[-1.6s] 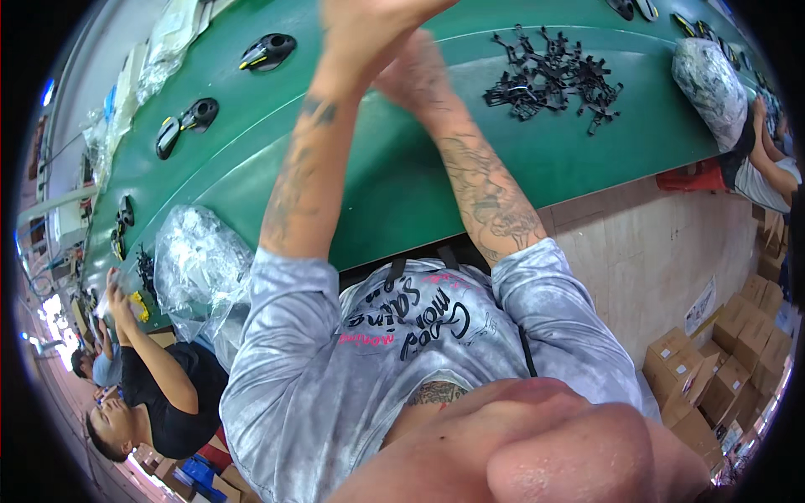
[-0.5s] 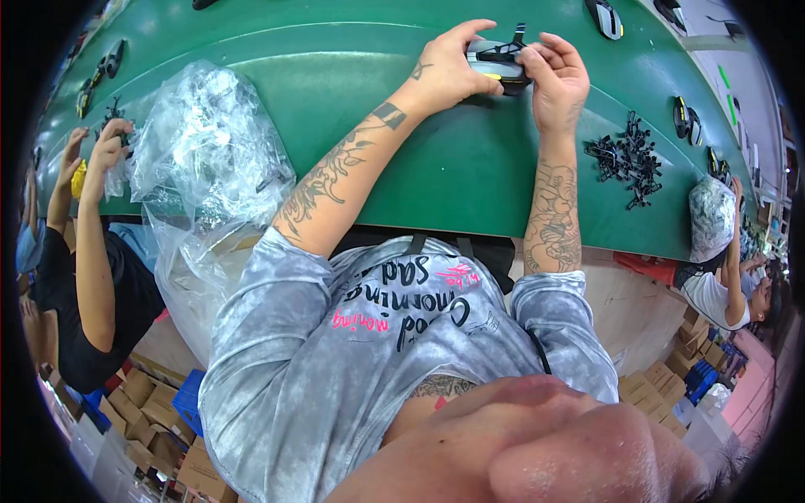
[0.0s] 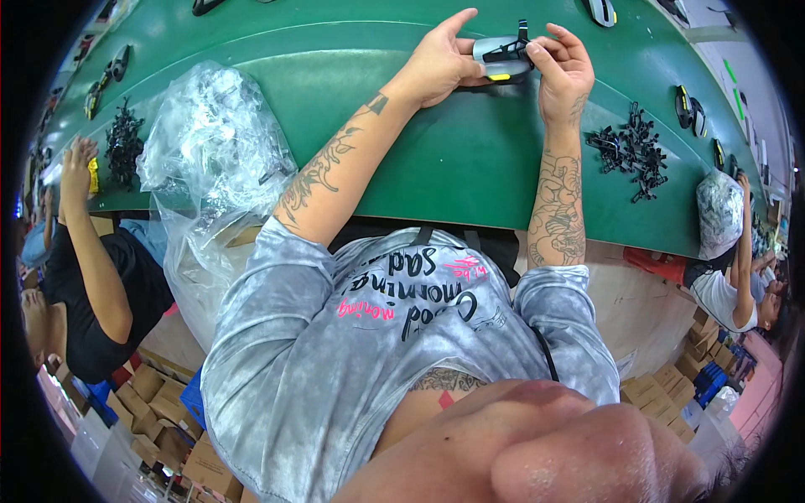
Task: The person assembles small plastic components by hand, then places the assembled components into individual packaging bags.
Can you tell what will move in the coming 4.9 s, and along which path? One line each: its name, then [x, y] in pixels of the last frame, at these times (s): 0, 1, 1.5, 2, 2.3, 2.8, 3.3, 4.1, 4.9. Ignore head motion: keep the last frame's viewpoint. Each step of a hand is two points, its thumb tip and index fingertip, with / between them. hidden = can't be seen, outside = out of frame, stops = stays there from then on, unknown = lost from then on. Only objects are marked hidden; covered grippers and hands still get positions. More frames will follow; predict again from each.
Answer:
black and silver mouse shell: [503, 59] [507, 39] [497, 37] [473, 51] [443, 37] outside stops
black and silver mouse shell: [600, 10] [600, 10] [600, 10] hidden hidden hidden hidden [512, 54] [517, 41]
small black plastic clip: [509, 48] [527, 37] [509, 30] hidden hidden hidden hidden hidden hidden
small black plastic clip: hidden hidden hidden hidden hidden hidden [596, 135] [636, 90] [514, 36]
left hand: [485, 70]/[472, 19] [487, 51]/[492, 21] [470, 41]/[481, 17] [490, 83]/[498, 35] [468, 71]/[472, 24] [524, 58]/[517, 19] outside [488, 54]/[500, 22] [492, 47]/[500, 18]
right hand: [534, 44]/[548, 27] [498, 50]/[535, 23] [519, 41]/[531, 16] [515, 29]/[523, 30] [515, 34]/[533, 28] [615, 131]/[625, 117] [595, 147]/[602, 128] [632, 88]/[634, 82] [518, 34]/[532, 21]

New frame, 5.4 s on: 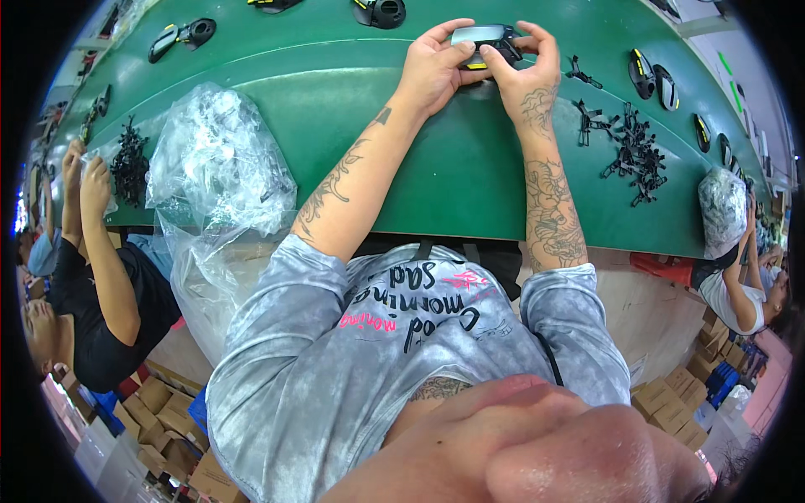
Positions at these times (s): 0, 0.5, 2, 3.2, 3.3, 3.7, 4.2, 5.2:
black and silver mouse shell: [485, 47] [491, 48] outside stops
black and silver mouse shell: [642, 73] [642, 73] [642, 73] [537, 22] [487, 28] [474, 53] [508, 55] [501, 56]
small black plastic clip: hidden hidden [580, 68] [635, 66] [639, 66] [507, 57] [510, 58] [509, 46]
left hand: [473, 45]/[475, 23] [470, 43]/[480, 28] [444, 57]/[434, 35] [546, 39]/[539, 9] [508, 28]/outside [486, 56]/[478, 26] [484, 65]/[492, 34] [478, 53]/[490, 36]
right hand: [488, 49]/[522, 28] [490, 47]/[522, 24] [560, 63]/[570, 61] [630, 62]/[636, 52] [630, 64]/[630, 44] [518, 61]/[510, 34] [520, 55]/[540, 31] [521, 49]/[530, 25]

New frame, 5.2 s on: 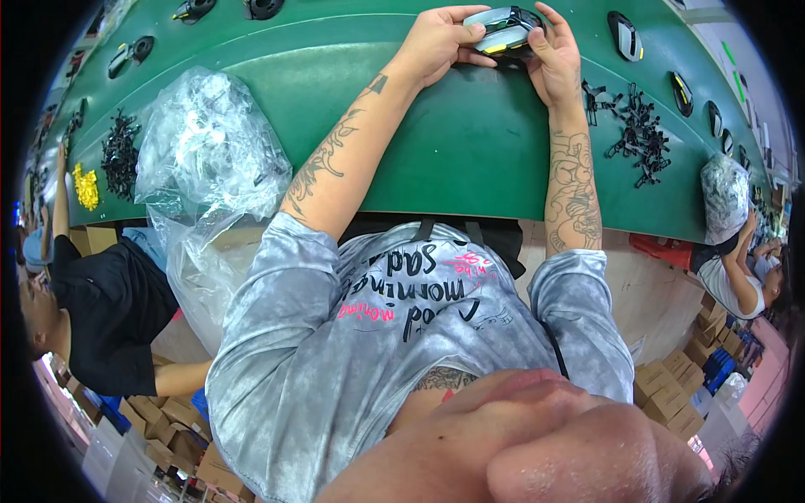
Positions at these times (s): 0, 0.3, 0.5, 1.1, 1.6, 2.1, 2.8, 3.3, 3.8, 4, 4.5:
black and silver mouse shell: [503, 33] [513, 36] [539, 40] [467, 24] outside stops
large clear bag of packets: [211, 145] [211, 145] [211, 145] [211, 145] [211, 145] [231, 133] [238, 152] [254, 113] [250, 137] [249, 138] [229, 148]
small clear plastic bag: hidden hidden hidden hidden hidden hidden hidden hidden hidden [302, 84] [465, 34]
left hand: [480, 28]/[493, 12] [512, 65]/[499, 13] [517, 63]/[514, 19] [431, 52]/[418, 23] [117, 218]/[108, 222] [248, 124]/[242, 135] [250, 151]/[230, 114] [249, 151]/[238, 145] [305, 124]/[251, 89] [311, 127]/[249, 87] [298, 113]/[271, 82]
right hand: [527, 25]/[536, 2] [521, 31]/[531, 5] [535, 27]/[539, 10] [549, 13]/[550, 10] [533, 13]/[535, 11] [461, 41]/[457, 31] [258, 147]/[239, 92] [350, 29]/[358, 19] [290, 98]/[298, 72] [296, 87]/[311, 67] [531, 40]/[528, 14]

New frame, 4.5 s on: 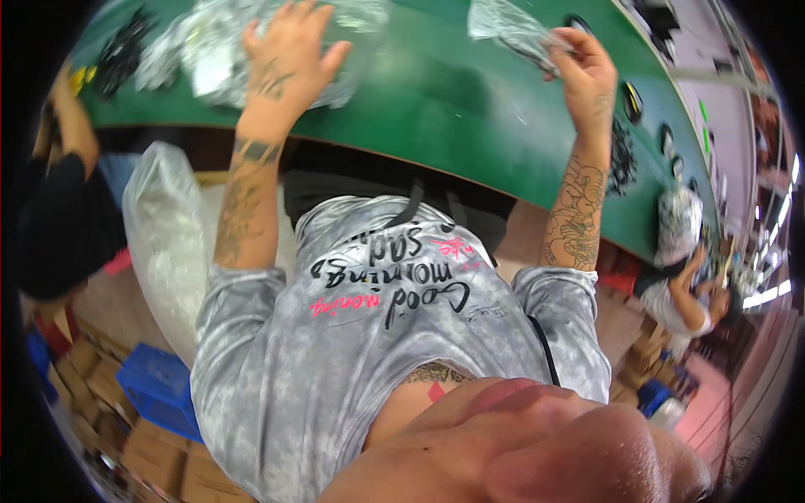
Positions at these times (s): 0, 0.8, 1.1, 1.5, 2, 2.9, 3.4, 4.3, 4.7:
large clear bag of packets: [270, 48] [252, 64] [252, 64] [277, 74] [258, 60] [258, 60] [258, 60] [258, 60] [271, 69]
small clear plastic bag: [509, 29] [597, 84] [513, 30] [510, 44] [497, 54] [473, 72] [480, 65] [481, 21] [485, 45]
small clear plastic bag: hidden hidden hidden hidden [287, 15] [614, 86] [638, 130] hidden hidden
left hand: [343, 44]/[331, 8] [527, 34]/[551, 67] [501, 13]/[509, 20] [508, 39]/[511, 32] [494, 22]/[500, 19] [526, 53]/[525, 62] [513, 37]/[520, 50] [479, 27]/[482, 20] [504, 23]/[509, 22]
right hand: [559, 47]/[562, 29] [620, 93]/[634, 86] [354, 109]/[323, 95] [320, 24]/[316, 20] outside [634, 86]/[644, 87] [666, 134]/[672, 132] [352, 81]/[325, 63] [283, 57]/[289, 46]

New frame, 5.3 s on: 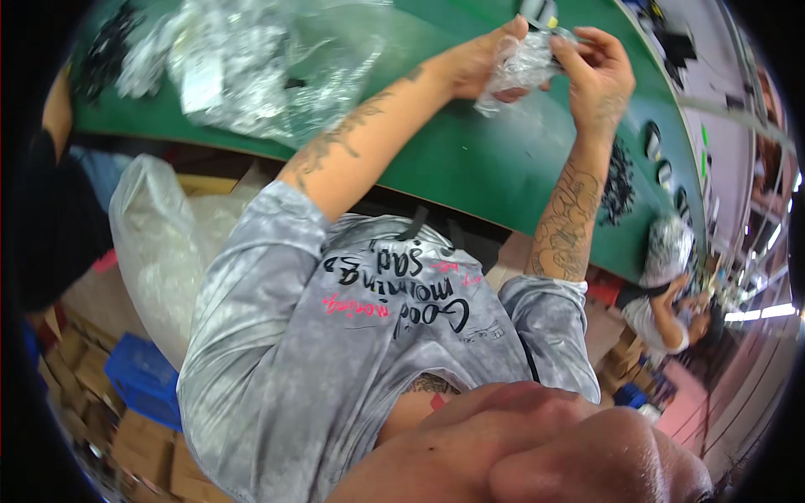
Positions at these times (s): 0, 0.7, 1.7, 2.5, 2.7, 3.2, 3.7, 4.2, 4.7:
large clear bag of packets: [258, 65] [258, 65] [258, 65] [269, 85] [216, 59] stops
small clear plastic bag: [493, 96] [491, 100] [508, 101] [510, 109] [511, 107] [490, 118] [487, 131] [494, 130] [487, 112]
small clear plastic bag: [528, 59] [506, 79] [519, 84] [521, 102] [522, 100] hidden hidden hidden hidden
small clear plastic bag: hidden [621, 149] hidden hidden hidden [550, 108] [514, 128] [556, 123] [524, 87]
small black plastic clip: hidden hidden hidden hidden hidden hidden hidden [550, 125] [519, 100]
left hand: [539, 39]/[550, 67] [522, 46]/[525, 73] [537, 46]/[532, 73] [541, 99]/[548, 93] [540, 94]/[546, 88] [544, 92]/[531, 103] [540, 96]/[528, 106] [551, 107]/[544, 116] [531, 71]/[524, 74]
right hand: [556, 39]/[570, 32] [664, 157]/[670, 157] [585, 124]/[602, 118] [296, 84]/[302, 70] [311, 67]/[315, 51] [571, 110]/[571, 104] [528, 141]/[533, 129] [570, 132]/[579, 127] [543, 114]/[548, 122]

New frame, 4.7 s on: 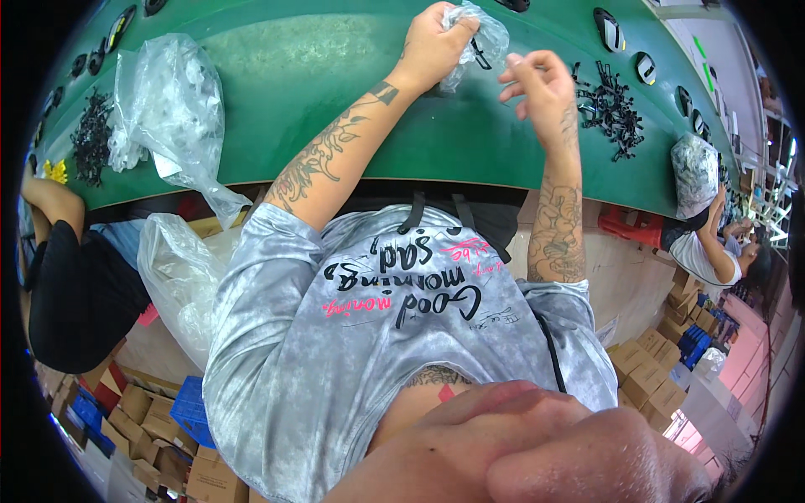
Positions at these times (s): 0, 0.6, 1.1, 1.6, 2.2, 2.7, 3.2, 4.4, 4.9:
small clear plastic bag: [450, 75] [456, 93] [424, 32] [431, 46] [364, 157] [153, 331] hidden hidden hidden
small clear plastic bag: [478, 38] [483, 60] [433, 11] [450, 33] [366, 142] hidden hidden hidden hidden
small black plastic clip: [481, 53] [482, 78] [534, 114] [564, 104] [564, 104] [564, 104] [564, 104] [564, 104] [543, 68]
left hand: [478, 19]/[474, 25] [500, 41]/[489, 51] outside outside [348, 161]/[371, 100] [159, 323]/[146, 316] [248, 309]/[233, 294] outside outside
right hand: [503, 58]/[515, 65] [508, 82]/[513, 74] [556, 118]/[570, 116] [578, 124]/[580, 120] outside [467, 1]/outside [458, 0]/outside [571, 125]/[579, 102] [545, 77]/[546, 69]

